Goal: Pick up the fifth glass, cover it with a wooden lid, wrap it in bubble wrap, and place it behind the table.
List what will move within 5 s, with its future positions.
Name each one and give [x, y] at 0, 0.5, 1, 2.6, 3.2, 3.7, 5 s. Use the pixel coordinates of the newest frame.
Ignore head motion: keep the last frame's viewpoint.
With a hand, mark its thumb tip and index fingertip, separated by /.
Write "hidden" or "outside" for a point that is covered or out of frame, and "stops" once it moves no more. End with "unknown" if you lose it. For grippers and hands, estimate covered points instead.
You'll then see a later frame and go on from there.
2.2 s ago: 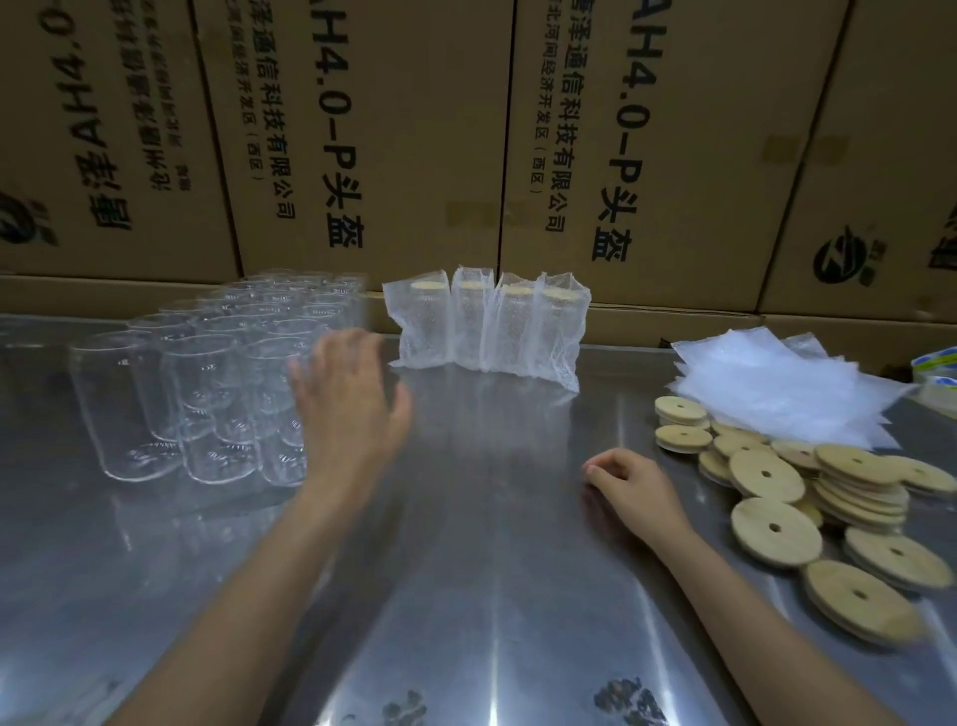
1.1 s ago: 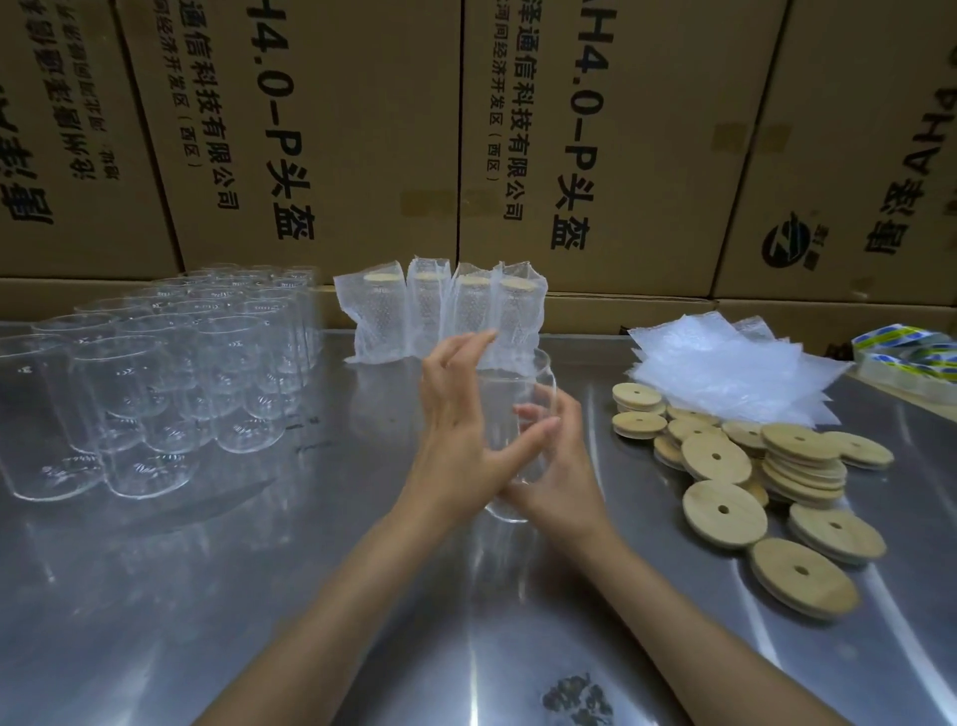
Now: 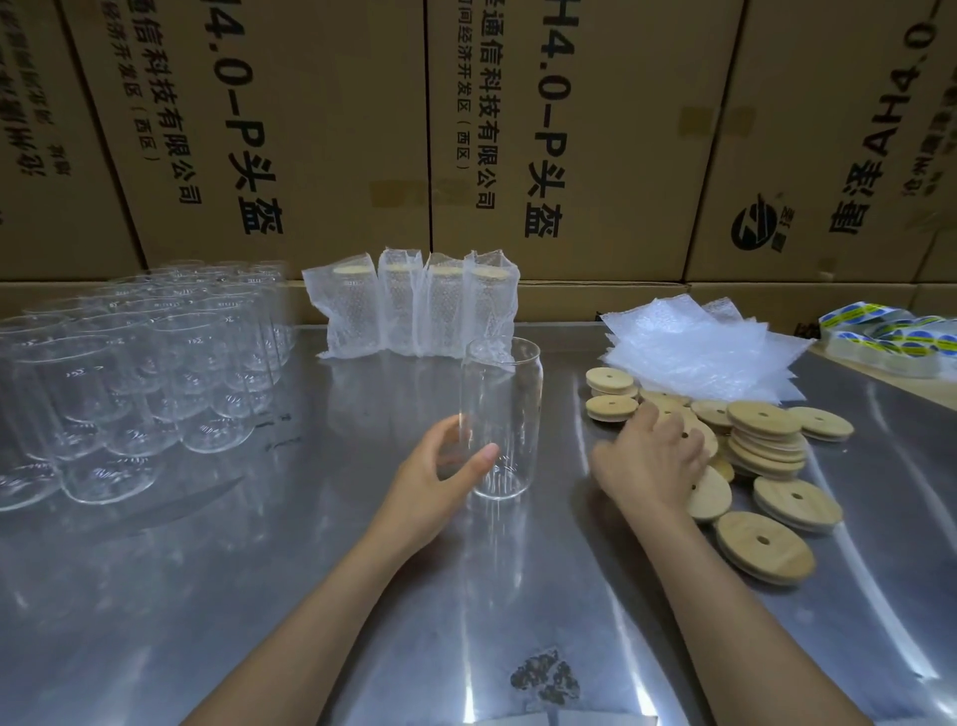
round wooden lid: [689, 437] [580, 444] [578, 352] [509, 343] [514, 341] stops
bubble wrap bag: [700, 352] [700, 352] [700, 352] [700, 352] [669, 335] [654, 316] [456, 377]
left hand: [492, 448]/[474, 413] [494, 450]/[474, 411] [507, 463]/[477, 417] [514, 464]/[481, 417] [521, 465]/[491, 428] [524, 467]/[490, 430] [424, 428]/[409, 363]
right hand: [611, 448]/[648, 415] [566, 438]/[572, 409] [556, 349]/[571, 324] [587, 350]/[593, 344] [640, 373]/[672, 365] [677, 323]/[677, 344] [518, 435]/[493, 423]

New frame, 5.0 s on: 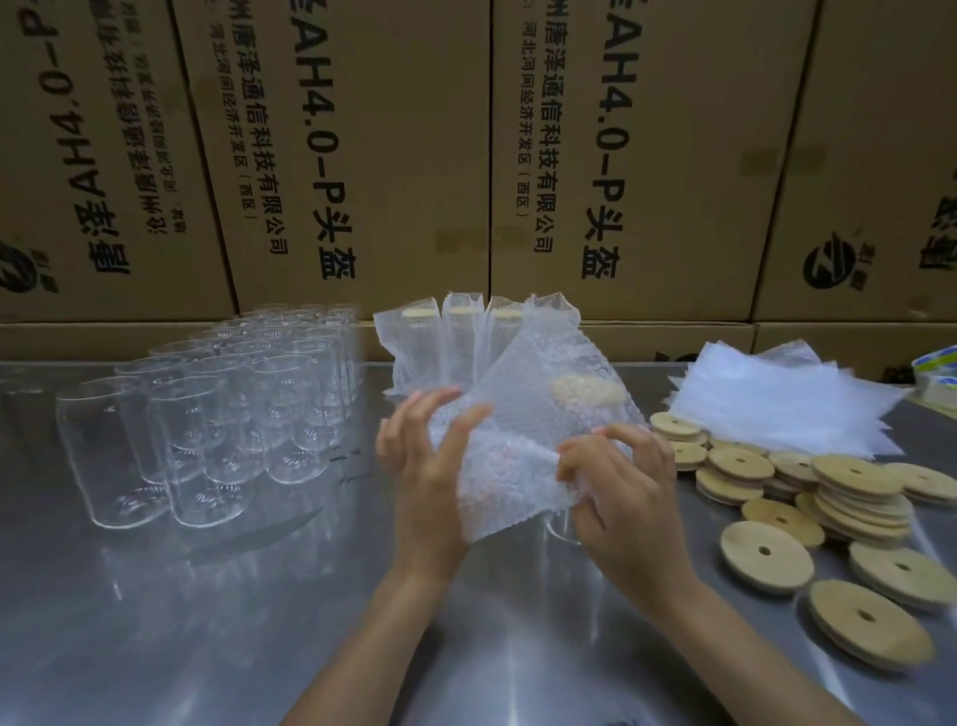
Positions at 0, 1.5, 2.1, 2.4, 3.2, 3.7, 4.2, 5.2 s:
clear drinking glass: [580, 464] [579, 467] [588, 465] [586, 478] [579, 481] [560, 490] [556, 495] [615, 473]
round wooden lid: [588, 391] [651, 455] [663, 455] [662, 459] [658, 478] [645, 471] [631, 483] [674, 410]
bubble wrap bag: [531, 427] [467, 480] [486, 489] [498, 481] [487, 499] [541, 500] [549, 505] [593, 468]
left hand: [492, 471]/[481, 408] [509, 523]/[519, 532] [521, 510]/[524, 511] [500, 454]/[503, 463] [460, 438]/[407, 411] [477, 446]/[485, 473] [518, 455]/[538, 470] [586, 480]/[569, 442]
right hand: [588, 484]/[564, 471] [639, 431]/[624, 423] [637, 432]/[631, 428] [617, 438]/[650, 449] [633, 444]/[634, 449] [611, 449]/[589, 456] [596, 447]/[567, 455] [644, 411]/[598, 405]

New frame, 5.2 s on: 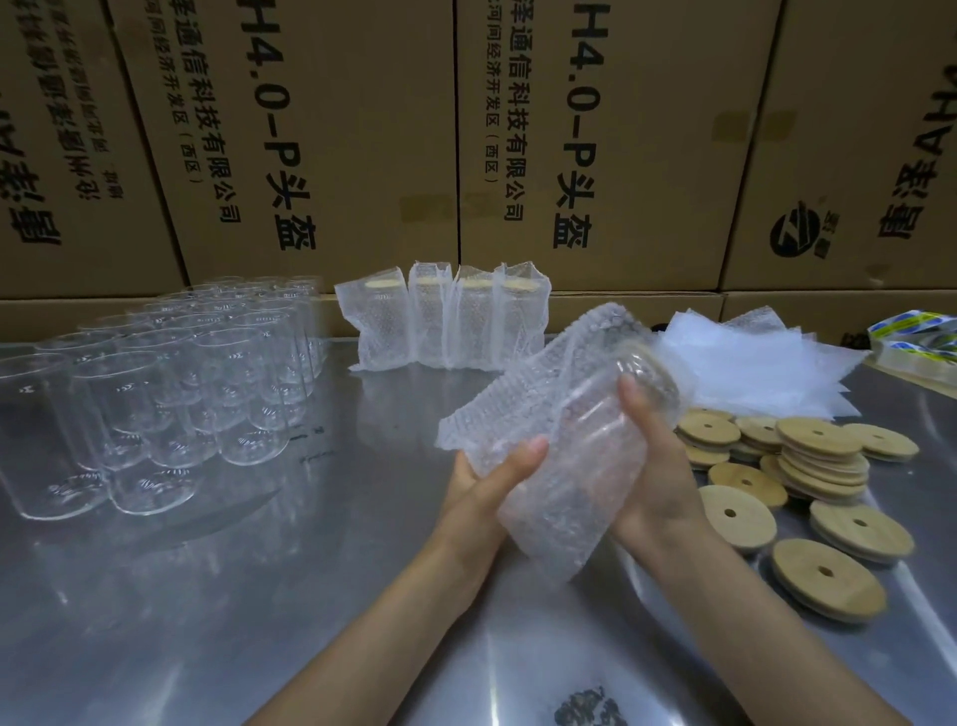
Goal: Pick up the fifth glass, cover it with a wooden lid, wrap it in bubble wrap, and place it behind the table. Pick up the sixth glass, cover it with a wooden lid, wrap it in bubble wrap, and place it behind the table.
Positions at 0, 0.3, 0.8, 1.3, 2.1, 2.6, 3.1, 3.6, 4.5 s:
clear drinking glass: [583, 442] [594, 446] [531, 461] [499, 434] [595, 329] [563, 322] stops
round wooden lid: [643, 374] [622, 355] [528, 378] [491, 368] [607, 290] [569, 284] stops
bubble wrap bag: [561, 437] [580, 449] [527, 469] [491, 438] [593, 326] [562, 320] stops
left hand: [553, 449]/[538, 411] [568, 503]/[538, 418] [568, 479]/[546, 405] [451, 308]/[425, 294] [482, 424]/[475, 408] [492, 425]/[482, 412] [493, 425]/[481, 411] [492, 414]/[475, 403] [314, 378]/[259, 317]
right hand: [613, 376]/[566, 372] [580, 395]/[565, 363] [555, 464]/[516, 398] [480, 515]/[505, 425] [562, 350]/[619, 343] [541, 340]/[586, 331] [538, 334]/[582, 327] [540, 356]/[601, 340] [568, 458]/[566, 464]

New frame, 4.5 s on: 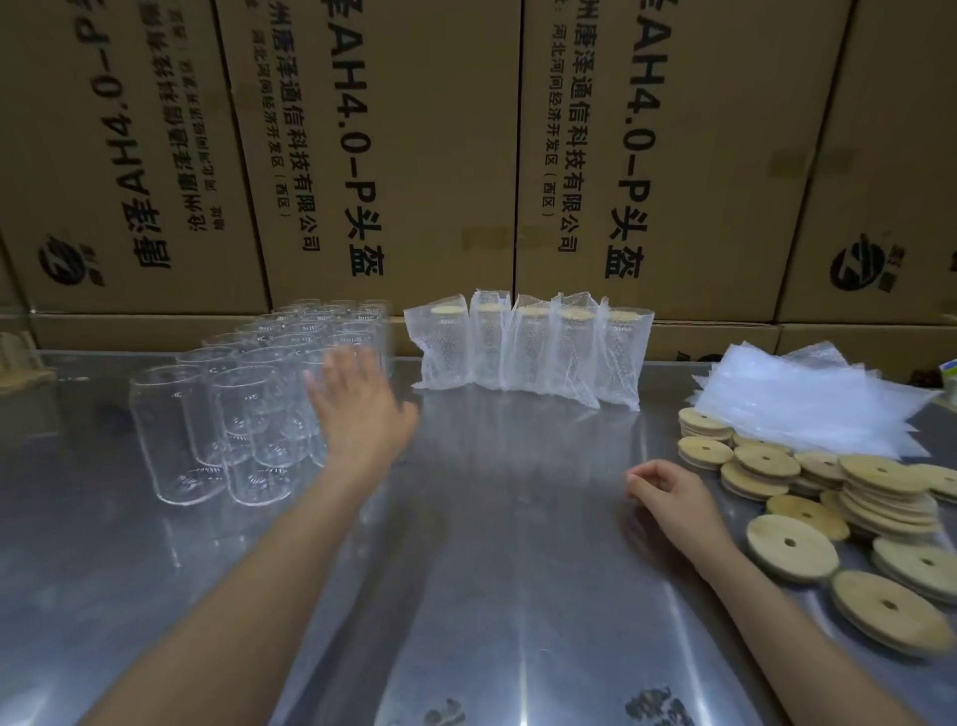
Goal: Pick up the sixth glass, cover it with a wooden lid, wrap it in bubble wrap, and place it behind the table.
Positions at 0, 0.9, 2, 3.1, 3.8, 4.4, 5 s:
clear drinking glass: [251, 436] [501, 492] [585, 473] [586, 465] [589, 460] [591, 469] [596, 462]
round wooden lid: [766, 460] [766, 460] [766, 460] [730, 465] [599, 389] stops
left hand: [401, 396]/[358, 341] [545, 469]/[541, 437] [617, 491]/[578, 452] [613, 537]/[567, 452] [614, 535]/[575, 459] [619, 534]/[576, 465] [619, 534]/[580, 465]
right hand: [626, 482]/[625, 487] [520, 542]/[536, 473] [701, 471]/[729, 447] [712, 463]/[740, 461] [592, 403]/[590, 383] [590, 426]/[597, 391] [667, 386]/[665, 369]

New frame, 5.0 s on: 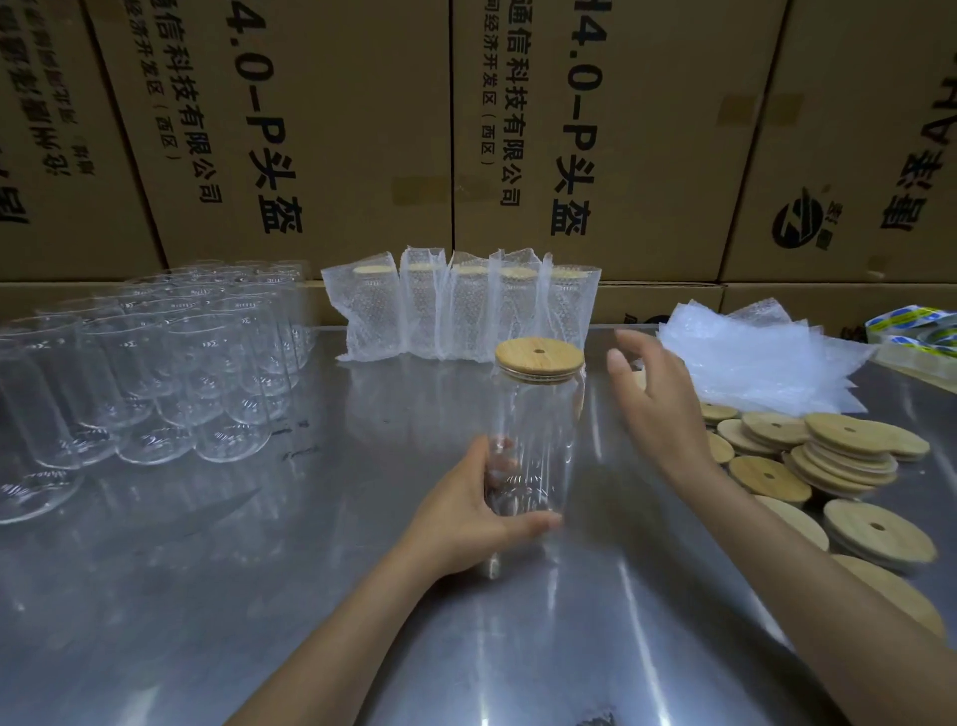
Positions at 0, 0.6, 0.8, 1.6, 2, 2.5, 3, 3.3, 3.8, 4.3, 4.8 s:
clear drinking glass: [534, 439] [533, 440] [533, 440] [533, 450] [533, 450] [539, 435] [585, 412] [586, 414] [570, 417] [548, 422] [540, 424]
round wooden lid: [538, 356] [541, 356] [540, 356] [542, 358] [542, 358] [548, 353] [640, 358] [649, 368] [644, 389] [623, 398] [616, 401]
bubble wrap bag: [760, 359] [750, 359] [738, 354] [478, 267] [416, 328] [381, 397] [385, 453] [384, 457] [386, 466] [384, 464] [416, 478]
left hand: [559, 521]/[516, 443] [569, 523]/[533, 450] [568, 525]/[532, 451] [489, 414]/[445, 351] [383, 380]/[395, 378] [356, 422]/[351, 419] [401, 481]/[400, 455] [485, 473]/[474, 461] [488, 493]/[429, 493] [446, 468]/[450, 499] [493, 417]/[481, 443]
right hand: [612, 347]/[611, 328] [668, 391]/[672, 397] [664, 390]/[671, 395] [534, 398]/[543, 400] [514, 420]/[553, 345] [507, 444]/[572, 352] [570, 402]/[647, 353] [581, 392]/[651, 347] [592, 387]/[642, 375] [577, 397]/[581, 390] [567, 403]/[582, 393]

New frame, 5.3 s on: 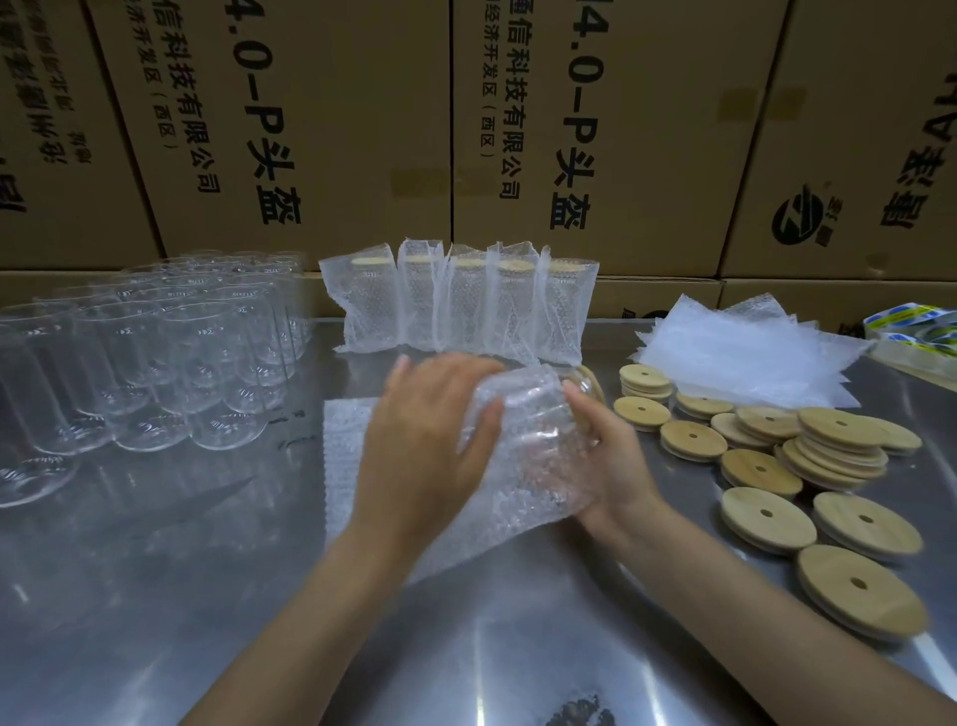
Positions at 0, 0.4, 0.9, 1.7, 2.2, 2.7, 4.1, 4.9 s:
clear drinking glass: [513, 427] [521, 425] [512, 437] [543, 405] [564, 426] [488, 394] [562, 319] [561, 320]
round wooden lid: [588, 401] [607, 408] [593, 420] [620, 372] [587, 345] [477, 329] [569, 275] [569, 274]
bubble wrap bag: [456, 464] [492, 434] [501, 435] [514, 409] [559, 430] [490, 391] [562, 320] [559, 320]
left hand: [495, 392]/[492, 365] [428, 378]/[431, 411] [475, 407]/[469, 397] [510, 411]/[475, 394] [574, 493]/[524, 399] [527, 428]/[484, 378] [507, 347]/[493, 355] [498, 350]/[486, 353]
right hand: [557, 389]/[525, 388] [589, 383]/[566, 379] [565, 393]/[529, 401] [520, 386]/[478, 401] [553, 377]/[549, 346] [463, 478]/[496, 391] [539, 344]/[587, 318] [537, 344]/[592, 323]

